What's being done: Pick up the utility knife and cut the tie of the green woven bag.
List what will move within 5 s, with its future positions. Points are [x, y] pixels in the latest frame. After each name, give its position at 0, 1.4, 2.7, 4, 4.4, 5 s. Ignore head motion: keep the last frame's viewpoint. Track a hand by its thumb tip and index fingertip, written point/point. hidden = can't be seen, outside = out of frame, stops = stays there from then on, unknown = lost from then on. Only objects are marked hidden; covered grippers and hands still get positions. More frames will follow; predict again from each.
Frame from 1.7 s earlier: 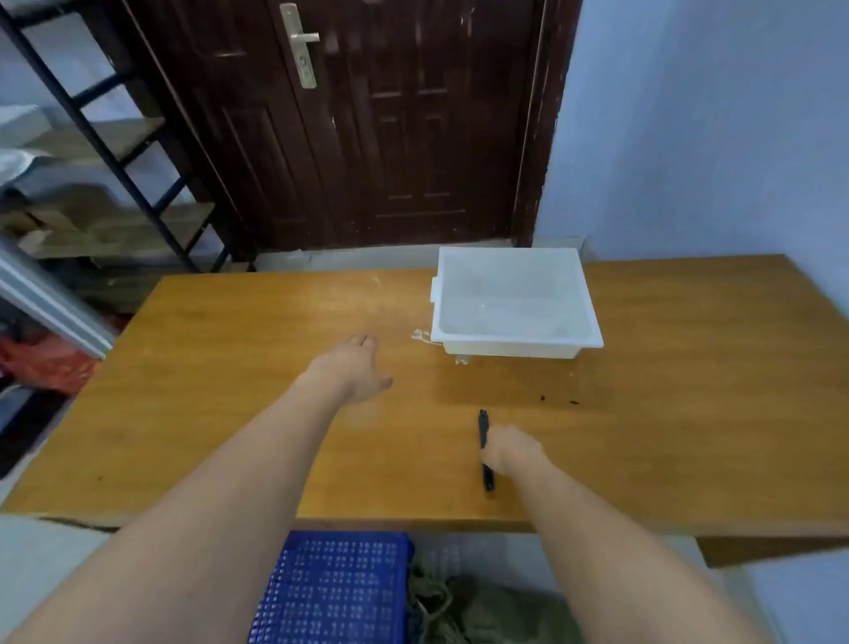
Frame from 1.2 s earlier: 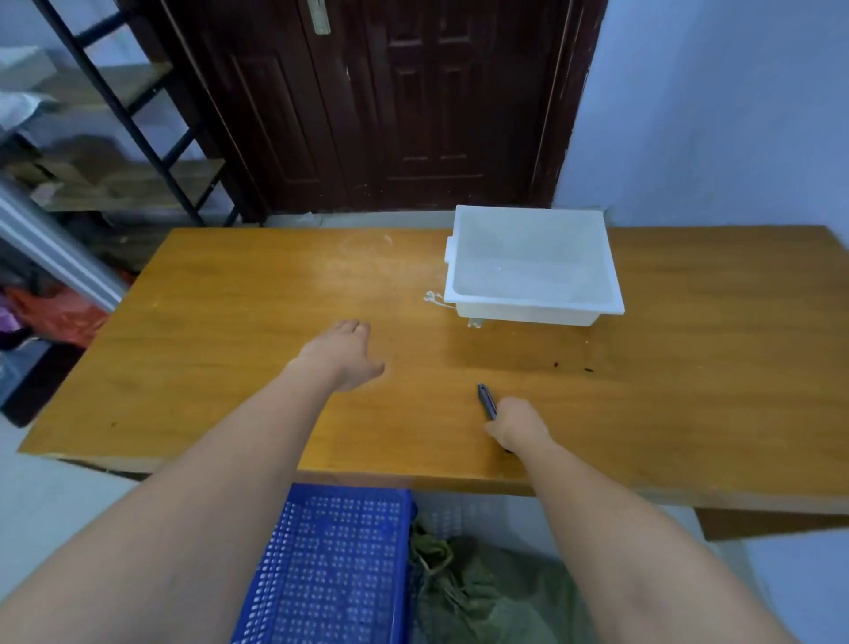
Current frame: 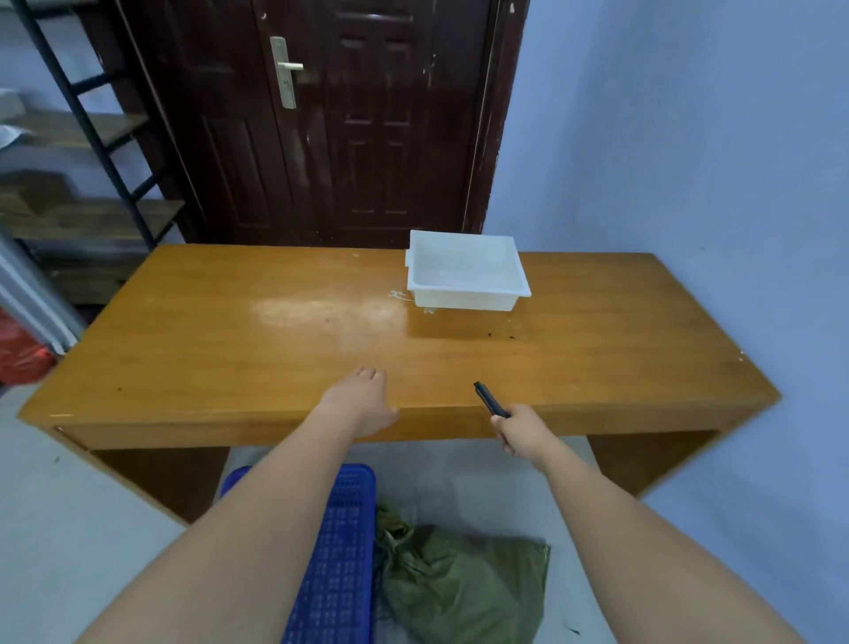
black utility knife: [497, 409] [462, 558] [474, 564] [492, 574] stops
green woven bag: [462, 579] [466, 604] [474, 601] [502, 601] stops
left hand: [398, 406]/[382, 366] [393, 545]/[397, 524] [439, 543]/[435, 551] [469, 560]/[468, 548] stops
right hand: [496, 419]/[493, 422] [460, 565]/[458, 568] [475, 572]/[476, 583] [489, 578]/[484, 576] [489, 579]/[485, 580] [496, 577]/[491, 576]

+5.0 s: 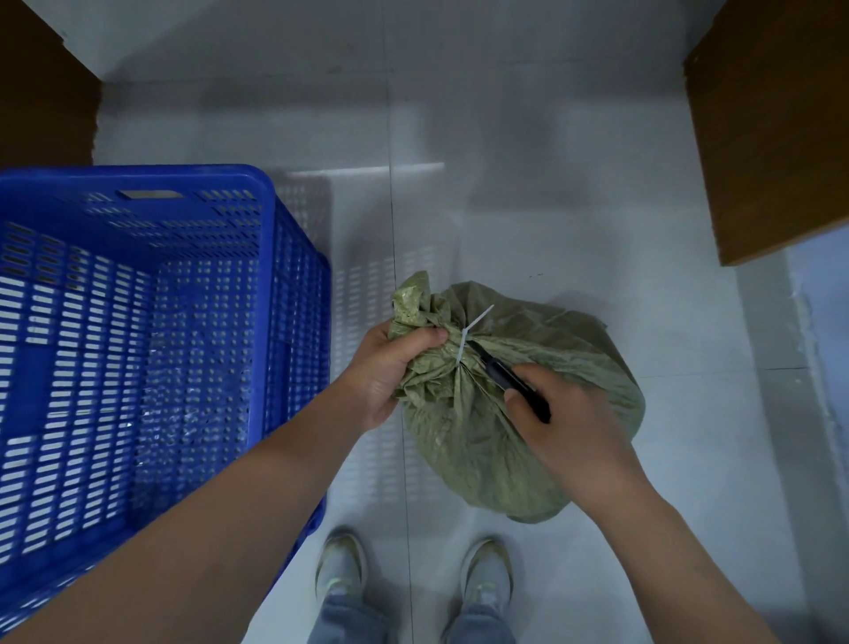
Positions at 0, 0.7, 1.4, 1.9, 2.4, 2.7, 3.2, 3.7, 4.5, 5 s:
black utility knife: [512, 382] [505, 379] [518, 386] [510, 375] [524, 395] [521, 393] [500, 387] [490, 378] [493, 380] [514, 381]
green woven bag: [515, 396] [521, 395] [531, 396] [532, 395] [528, 381] [523, 381] [518, 379] [507, 376] [509, 385] [525, 393]
white zip tie: [467, 332] [467, 332] [467, 332] [467, 332] [467, 332] [467, 332] [467, 332] [467, 332] [478, 306] [499, 325]
left hand: [449, 334]/[454, 325] [457, 342]/[461, 327] [466, 347]/[474, 338] [469, 344]/[477, 333] [482, 325]/[445, 242] [484, 295]/[472, 310] [480, 282]/[439, 297] [422, 291]/[501, 253] [478, 298]/[475, 308] [491, 325]/[493, 335]
right hand: [510, 385]/[498, 379] [501, 383]/[500, 405] [513, 389]/[529, 418] [508, 378]/[529, 409] [507, 360]/[518, 400] [502, 356]/[507, 394] [478, 349]/[491, 386] [470, 343]/[477, 377] [478, 350]/[485, 382] [500, 379]/[522, 416]

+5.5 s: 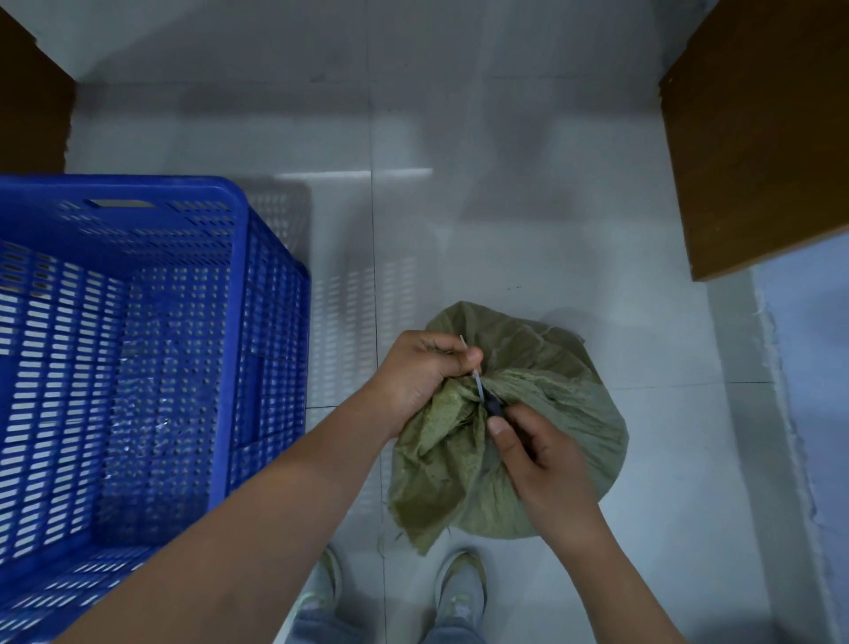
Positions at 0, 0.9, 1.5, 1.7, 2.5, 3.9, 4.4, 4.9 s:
black utility knife: [503, 417] [540, 442] [526, 472] [529, 468] [526, 483] [674, 368] [570, 480] [515, 423]
green woven bag: [508, 420] [530, 431] [533, 430] [534, 429] [538, 431] [530, 472] [497, 435] [497, 448]
white zip tie: [475, 374] [509, 410] [521, 405] [530, 403] [528, 410] [524, 519] [476, 418] hidden
left hand: [483, 356]/[482, 371] [505, 384]/[502, 405] [499, 384]/[493, 398] [501, 381]/[502, 394] [516, 426]/[518, 406] [526, 525]/[524, 535] [460, 431]/[461, 419] [474, 438]/[484, 420]
right hand: [491, 423]/[490, 444] [527, 443]/[536, 464] [521, 432]/[496, 451] [522, 424]/[479, 413] [524, 429]/[487, 454] [687, 297]/[672, 352] [518, 447]/[515, 443] [468, 415]/[469, 412]

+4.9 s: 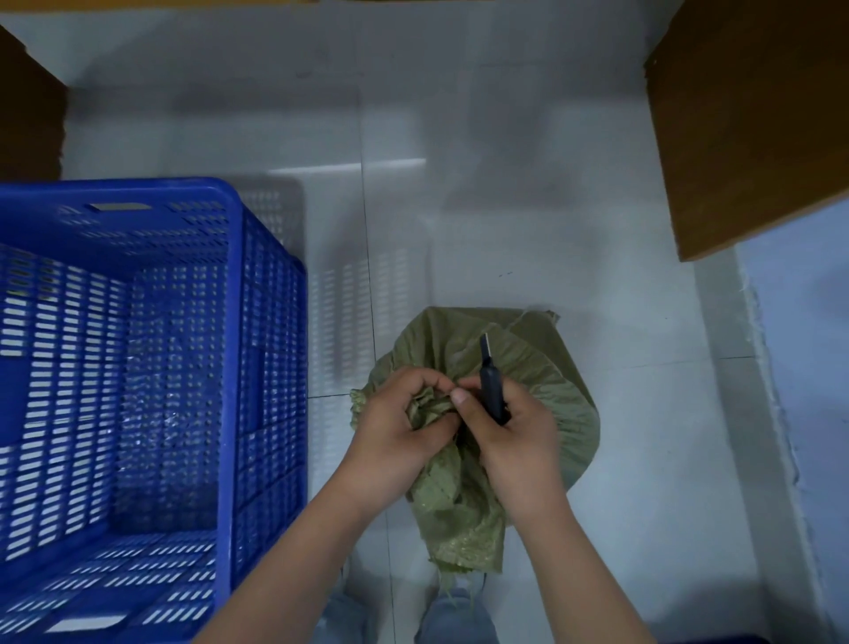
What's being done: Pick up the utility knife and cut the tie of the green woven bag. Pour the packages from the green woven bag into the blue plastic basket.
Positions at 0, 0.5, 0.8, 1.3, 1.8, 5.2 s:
black utility knife: [494, 396] [689, 388] [707, 381] [584, 438] [504, 419] [387, 301]
green woven bag: [478, 418] [476, 420] [482, 426] [473, 434] [452, 423] outside
left hand: [458, 412]/[465, 393] [445, 419]/[423, 382] [448, 418]/[424, 395] [429, 466]/[428, 409] [398, 400]/[388, 381] outside
right hand: [452, 390]/[451, 387] [667, 353]/[666, 354] [696, 363]/[679, 363] [578, 401]/[561, 385] [489, 451]/[483, 348] [375, 327]/[182, 362]

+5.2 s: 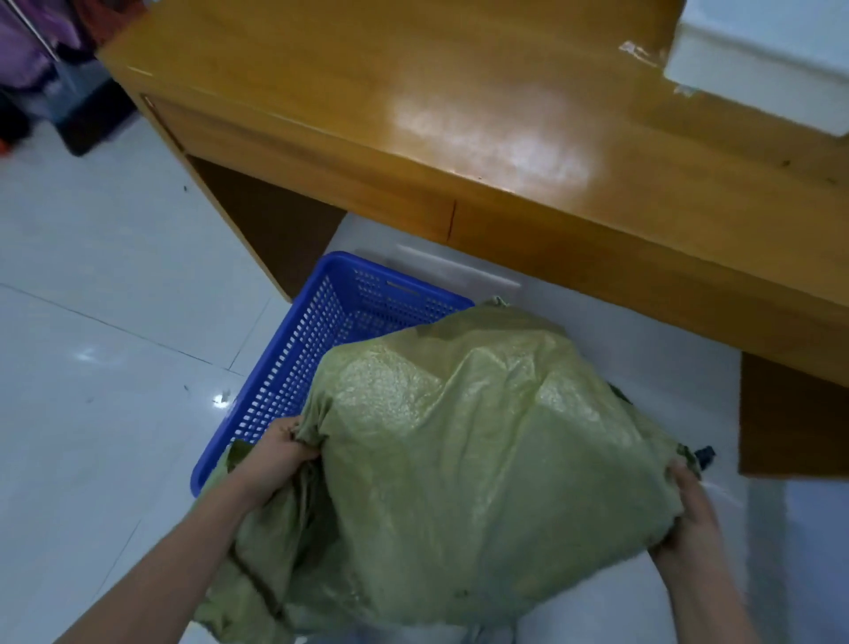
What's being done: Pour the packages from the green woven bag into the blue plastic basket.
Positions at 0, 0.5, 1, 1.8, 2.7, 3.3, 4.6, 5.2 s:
black utility knife: [702, 459] [608, 425] [505, 388] [317, 359] [434, 317] [438, 245] [466, 24] [462, 49]
green woven bag: [471, 471] [392, 409] [356, 372] [281, 365] [301, 305] [255, 273] [213, 131] [183, 139]
pile of assorted packages: hidden hidden hidden hidden [237, 385] [216, 387] stops
left hand: [325, 459]/[340, 450] [267, 389]/[280, 376] [252, 364]/[275, 375] [328, 286]/[303, 298] [270, 279]/[243, 275] [254, 208]/[213, 208] [187, 8]/[167, 48] outside

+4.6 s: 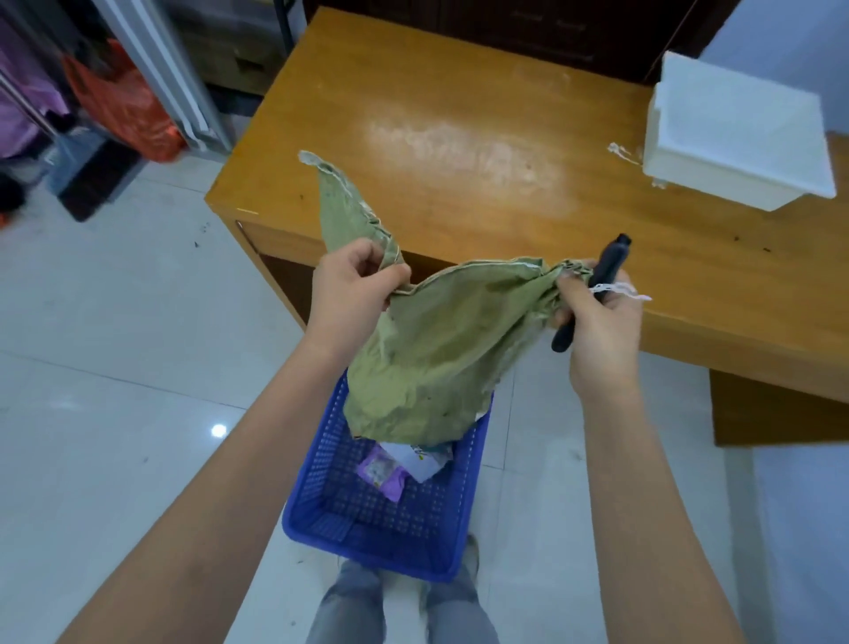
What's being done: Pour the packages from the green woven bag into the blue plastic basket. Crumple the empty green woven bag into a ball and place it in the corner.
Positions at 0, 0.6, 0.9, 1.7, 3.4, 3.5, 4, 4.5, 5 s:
black utility knife: [593, 289] [580, 287] [527, 348] [549, 332] [503, 485] [513, 487] [481, 461] [497, 442] [493, 455]
green woven bag: [435, 339] [425, 350] [415, 388] [435, 296] [482, 518] [496, 518] [479, 519] [483, 504] [474, 511]
blue plastic basket: [391, 458] [391, 458] [391, 458] [391, 458] [391, 458] [391, 458] [399, 437] [408, 424] [402, 429]
pile of assorted packages: [405, 462] [405, 462] [405, 462] [405, 462] [405, 462] [405, 462] [405, 462] [404, 421] [405, 414]
left hand: [409, 265]/[386, 280] [400, 261]/[382, 275] [406, 331]/[399, 342] [411, 376]/[390, 289] unknown
right hand: [563, 272]/[578, 276] [561, 264]/[577, 243] [505, 332]/[513, 331] [561, 277]/[560, 282] [481, 502]/[486, 475] [495, 500]/[500, 485] [471, 471]/[474, 475] [486, 448]/[486, 459] [481, 461]/[481, 466]

